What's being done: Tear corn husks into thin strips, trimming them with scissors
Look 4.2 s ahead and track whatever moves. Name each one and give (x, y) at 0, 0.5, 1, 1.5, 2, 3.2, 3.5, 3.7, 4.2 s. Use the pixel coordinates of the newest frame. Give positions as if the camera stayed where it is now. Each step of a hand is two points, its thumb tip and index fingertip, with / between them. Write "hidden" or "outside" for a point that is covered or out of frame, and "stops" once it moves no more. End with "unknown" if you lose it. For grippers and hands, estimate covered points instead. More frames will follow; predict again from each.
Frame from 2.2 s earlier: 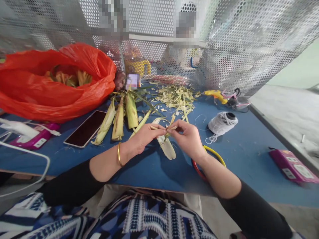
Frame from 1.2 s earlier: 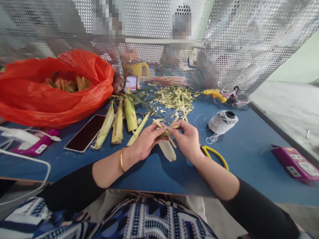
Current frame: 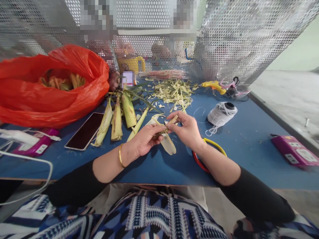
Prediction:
folded corn husk strip bundle: (165, 127) (165, 129) (158, 134) (160, 126) (163, 128) (155, 127) (155, 125) (155, 125) (158, 124)
left hand: (169, 128)/(165, 129) (169, 129)/(167, 131) (164, 131)/(163, 133) (164, 130)/(163, 132) (165, 133)/(163, 136) (161, 122)/(161, 125) (161, 119)/(164, 120) (159, 117)/(163, 119) (161, 122)/(161, 124)
right hand: (168, 125)/(168, 121) (168, 125)/(167, 120) (168, 127)/(164, 133) (167, 125)/(167, 129) (168, 126)/(169, 131) (189, 114)/(189, 115) (173, 116)/(176, 117) (165, 116)/(170, 117) (166, 126)/(168, 125)

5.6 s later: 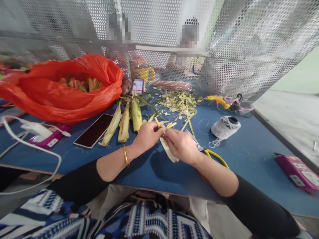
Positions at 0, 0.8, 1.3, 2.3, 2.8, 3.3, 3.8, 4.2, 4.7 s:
folded corn husk strip bundle: (163, 127) (165, 127) (168, 142) (169, 135) (166, 132) (170, 140) (165, 147) (162, 147) (161, 147)
left hand: (164, 130)/(163, 133) (167, 128)/(168, 128) (175, 147)/(170, 142) (173, 137)/(168, 134) (163, 132)/(163, 134) (170, 144)/(167, 143) (162, 142)/(163, 145) (161, 139)/(159, 143) (164, 137)/(162, 143)
right hand: (166, 136)/(167, 142) (167, 131)/(173, 136) (170, 132)/(174, 135) (168, 131)/(173, 135) (170, 129)/(172, 134) (170, 135)/(171, 139) (170, 145)/(172, 146) (167, 145)/(169, 147) (166, 146)/(168, 148)

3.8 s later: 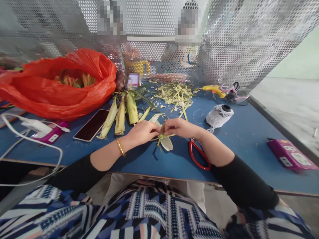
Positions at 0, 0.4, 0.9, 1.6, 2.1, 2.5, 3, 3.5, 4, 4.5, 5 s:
folded corn husk strip bundle: (160, 137) (157, 137) (156, 138) (158, 139) (158, 139) (158, 138) (158, 138) (159, 136) (157, 137) (159, 136) (155, 132)
left hand: (157, 133)/(158, 135) (156, 130)/(154, 134) (159, 128)/(157, 133) (164, 137)/(162, 135) (163, 133)/(160, 134) (162, 131)/(158, 131) (162, 130)/(158, 130) (160, 131)/(157, 129) (155, 131)/(156, 131) (156, 127)/(157, 129) (154, 127)/(153, 128)
right hand: (164, 134)/(167, 136) (162, 135)/(163, 137) (161, 137)/(163, 138) (157, 130)/(160, 132) (164, 133)/(160, 132) (163, 128)/(163, 130) (162, 129)/(163, 131) (162, 125)/(160, 124) (164, 131)/(159, 128) (161, 130)/(158, 130) (165, 127)/(162, 128)

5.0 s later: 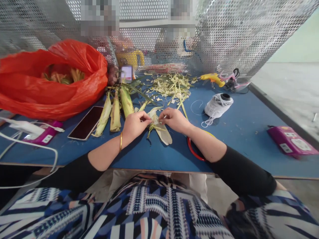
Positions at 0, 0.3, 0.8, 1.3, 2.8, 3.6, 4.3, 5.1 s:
left hand: (151, 121)/(150, 122) (148, 122)/(147, 123) (150, 123)/(148, 124) (152, 115)/(148, 119) (158, 125)/(155, 126) (158, 124)/(154, 124) (158, 123)/(154, 122) (152, 123)/(154, 123)
right hand: (162, 121)/(159, 122) (165, 125)/(162, 127) (157, 125)/(157, 126) (156, 125)/(158, 126) (153, 121)/(157, 125) (157, 126)/(155, 124) (158, 126)/(159, 127) (160, 125)/(154, 122)

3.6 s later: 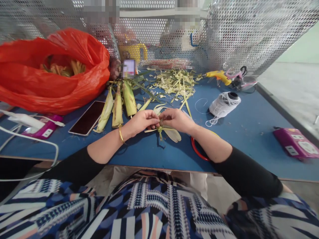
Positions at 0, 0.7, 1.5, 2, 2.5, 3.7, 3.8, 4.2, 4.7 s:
folded corn husk strip bundle: (159, 129) (157, 127) (157, 126) (156, 126) (157, 125) (158, 124) (157, 122) (158, 120) (158, 118)
left hand: (161, 121)/(157, 121) (162, 121)/(157, 120) (156, 121)/(157, 121) (156, 118)/(158, 119) (159, 117)/(159, 119) (154, 110)/(151, 114) (156, 108)/(153, 112) stops
right hand: (160, 123)/(158, 122) (162, 123)/(162, 124) (163, 122)/(157, 119) (162, 119)/(156, 119) (160, 120)/(158, 121) (159, 121)/(161, 122) (159, 118)/(162, 120) stops

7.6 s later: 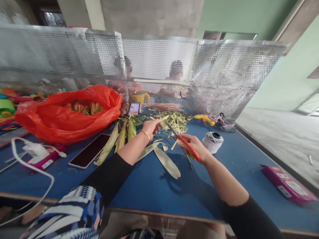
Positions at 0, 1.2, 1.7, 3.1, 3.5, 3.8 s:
folded corn husk strip bundle: (161, 121) (165, 128) (149, 111) (148, 130) (146, 129) (144, 126)
red and yellow handled scissors: (185, 143) (181, 144) (185, 139) (168, 164) stops
left hand: (157, 116)/(157, 118) (167, 125)/(164, 127) (150, 106)/(149, 111) (150, 128)/(148, 130) (146, 126)/(146, 128) (143, 124)/(142, 125)
right hand: (173, 143)/(174, 141) (170, 140)/(172, 142) (178, 138)/(180, 131) (168, 121)/(170, 122) (172, 132)/(164, 130) (161, 131)/(154, 129)

